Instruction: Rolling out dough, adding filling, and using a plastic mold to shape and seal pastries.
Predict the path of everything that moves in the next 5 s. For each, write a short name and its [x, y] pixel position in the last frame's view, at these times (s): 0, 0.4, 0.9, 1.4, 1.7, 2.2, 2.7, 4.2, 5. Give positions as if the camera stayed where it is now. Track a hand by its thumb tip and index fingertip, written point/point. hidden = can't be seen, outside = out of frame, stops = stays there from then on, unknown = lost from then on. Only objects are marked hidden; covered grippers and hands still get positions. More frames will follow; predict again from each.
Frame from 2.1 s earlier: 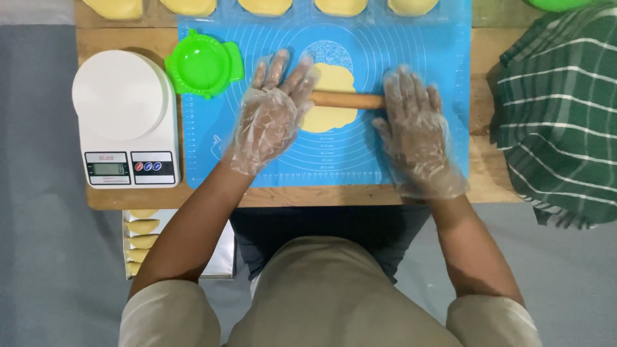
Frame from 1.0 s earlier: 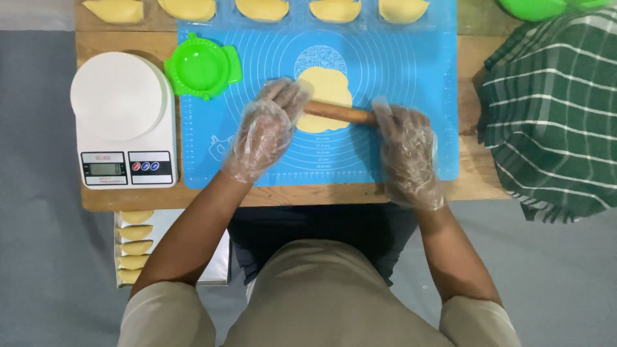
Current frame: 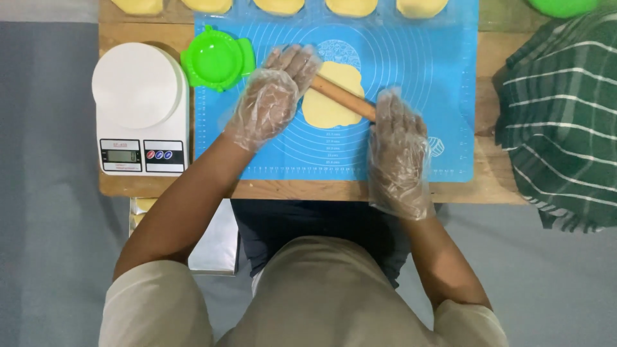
wooden rolling pin: [345, 98] [343, 103] [337, 108] [335, 108] [332, 123] [347, 96] [344, 119] [356, 100] [327, 114]
left hand: [299, 85]/[317, 61] [279, 88]/[302, 61] [283, 111]/[297, 79] [304, 107]/[296, 70] [295, 131]/[289, 98] [308, 118]/[312, 85] [300, 117]/[306, 95] [297, 64]/[309, 48] [280, 89]/[313, 69]
right hand: [383, 126]/[387, 94] [380, 126]/[389, 96] [373, 123]/[373, 101] [370, 125]/[371, 92] [374, 139]/[362, 115] [377, 112]/[385, 63] [384, 136]/[382, 115] [387, 135]/[392, 116] [362, 155]/[357, 132]

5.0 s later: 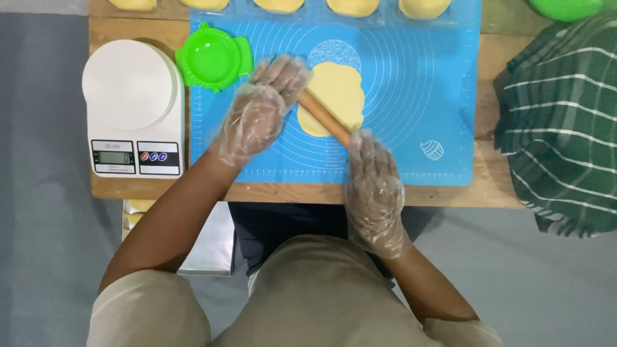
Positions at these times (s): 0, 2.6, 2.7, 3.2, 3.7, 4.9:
wooden rolling pin: [326, 119] [361, 103] [353, 103] [341, 110] [333, 117] [335, 126]
left hand: [278, 92]/[311, 72] [323, 39]/[339, 30] [310, 44]/[324, 30] [288, 56]/[317, 45] [278, 68]/[303, 53] [285, 137]/[295, 110]
right hand: [361, 161]/[357, 139] [382, 148]/[394, 119] [374, 152]/[380, 122] [370, 148]/[371, 120] [371, 151]/[364, 122] [383, 143]/[368, 110]

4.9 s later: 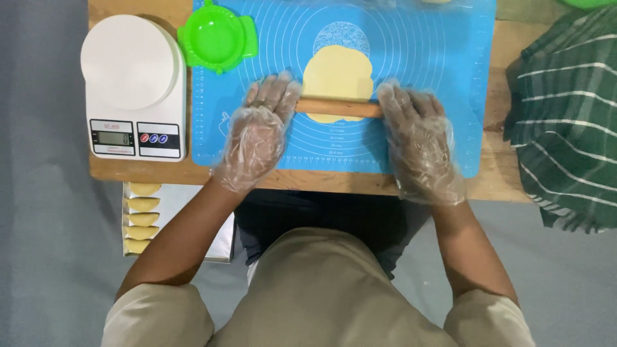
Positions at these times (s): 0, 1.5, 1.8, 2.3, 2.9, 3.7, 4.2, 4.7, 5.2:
wooden rolling pin: [342, 108] [369, 86] [370, 92] [360, 102] [353, 117] [363, 105] [354, 121] [369, 54] [374, 67]
left hand: [289, 118]/[301, 90] [332, 164]/[339, 142] [335, 155]/[331, 132] [292, 121]/[304, 94] [282, 93]/[309, 70] [286, 106]/[324, 79] [301, 118]/[325, 83] [325, 72]/[324, 39] [336, 85]/[327, 47]
right hand: [391, 127]/[378, 90] [387, 78]/[370, 54] [379, 78]/[359, 65] [386, 94]/[378, 78] [383, 137]/[378, 109] [385, 134]/[389, 105] [384, 150]/[370, 131] [411, 47]/[394, 25] [404, 72]/[401, 33]

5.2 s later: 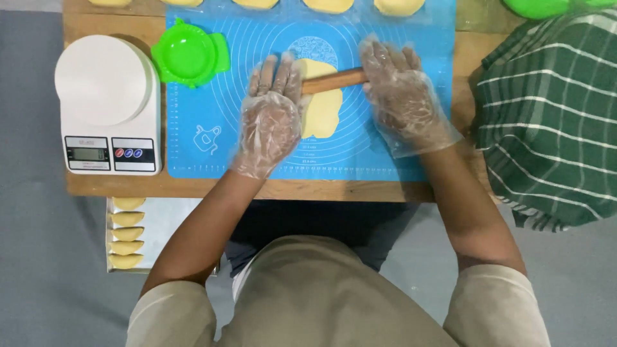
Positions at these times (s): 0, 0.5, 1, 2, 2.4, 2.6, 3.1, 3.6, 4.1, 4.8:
wooden rolling pin: [340, 80] [346, 99] [349, 122] [432, 104] stops
flat yellow dough sheet: [314, 98] [314, 98] [314, 98] [314, 103] [315, 111] [312, 111] [387, 93] [332, 116] [311, 76] [309, 72]
green plastic pastry mold: [189, 54] [189, 54] [189, 54] [189, 54] [189, 54] [189, 54] [293, 67] [312, 73] stops
left hand: [310, 97]/[298, 62] [309, 123]/[302, 86] [300, 149]/[306, 121] [296, 74]/[287, 74] [303, 72]/[297, 78] [280, 69]/[273, 65] [326, 102]/[315, 74] [312, 115]/[306, 107] [265, 37]/[273, 66] [285, 19]/[280, 44]
right hand: [373, 84]/[366, 47] [369, 110]/[369, 75] [378, 136]/[372, 106] [315, 73]/[305, 51] [299, 81]/[292, 73] [311, 82]/[306, 78] [383, 88]/[398, 81] [356, 100]/[365, 99] [340, 43]/[338, 43] [337, 40]/[335, 45]

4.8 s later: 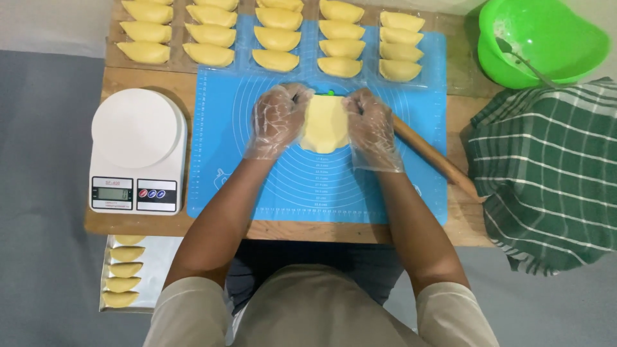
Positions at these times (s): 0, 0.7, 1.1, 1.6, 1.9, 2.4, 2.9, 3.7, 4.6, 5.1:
flat yellow dough sheet: [325, 123] [327, 122] [325, 124] [327, 123] [325, 128] [326, 133] [327, 134] [329, 133] [324, 134] [320, 141]
green plastic pastry mold: [331, 93] [331, 93] [331, 93] [331, 93] [331, 93] [331, 93] [331, 93] hidden [325, 133] [320, 138]
left hand: [310, 84]/[304, 102] [308, 88]/[300, 98] [312, 104]/[304, 99] [308, 104]/[311, 105] [310, 95]/[313, 102] [314, 100]/[317, 103] [319, 103]/[317, 104] [319, 110]/[312, 100] [323, 162]/[302, 105] [318, 117]/[313, 116]
right hand: [349, 97]/[346, 100] [353, 98]/[353, 99] [342, 111]/[341, 104] [353, 114]/[349, 101] [335, 105]/[337, 95] [331, 113]/[334, 105] [337, 105]/[334, 104] [348, 115]/[345, 105] [345, 127]/[344, 104] [339, 122]/[346, 100]

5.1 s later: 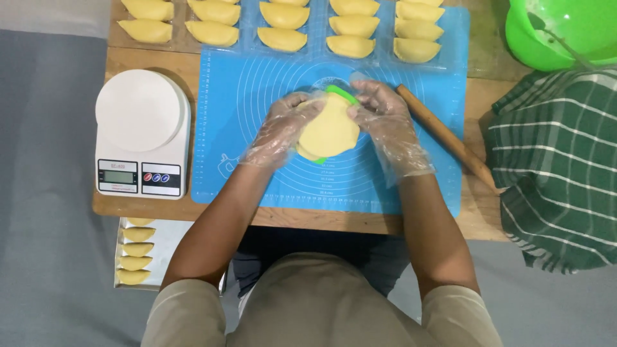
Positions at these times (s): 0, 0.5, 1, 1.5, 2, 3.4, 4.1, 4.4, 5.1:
flat yellow dough sheet: [328, 126] [333, 86] [330, 84] [325, 84] [330, 82] [333, 70] [335, 75] [334, 80] [327, 80]
green plastic pastry mold: [328, 123] [329, 85] [326, 86] [323, 87] [327, 86] [329, 75] [331, 78] [333, 84] [328, 85]
left hand: [325, 100]/[321, 99] [312, 88]/[317, 77] [318, 99]/[322, 84] [311, 93]/[317, 89] [323, 107]/[321, 90] [313, 90]/[305, 69] [313, 94]/[324, 83] [314, 90]/[329, 82] [309, 95]/[321, 87]
right hand: [349, 106]/[356, 82] [311, 124]/[319, 111] [316, 121]/[321, 104] [320, 121]/[326, 101] [304, 122]/[318, 101] [308, 122]/[320, 88] [304, 119]/[318, 89] [315, 118]/[325, 95] [308, 121]/[317, 97]

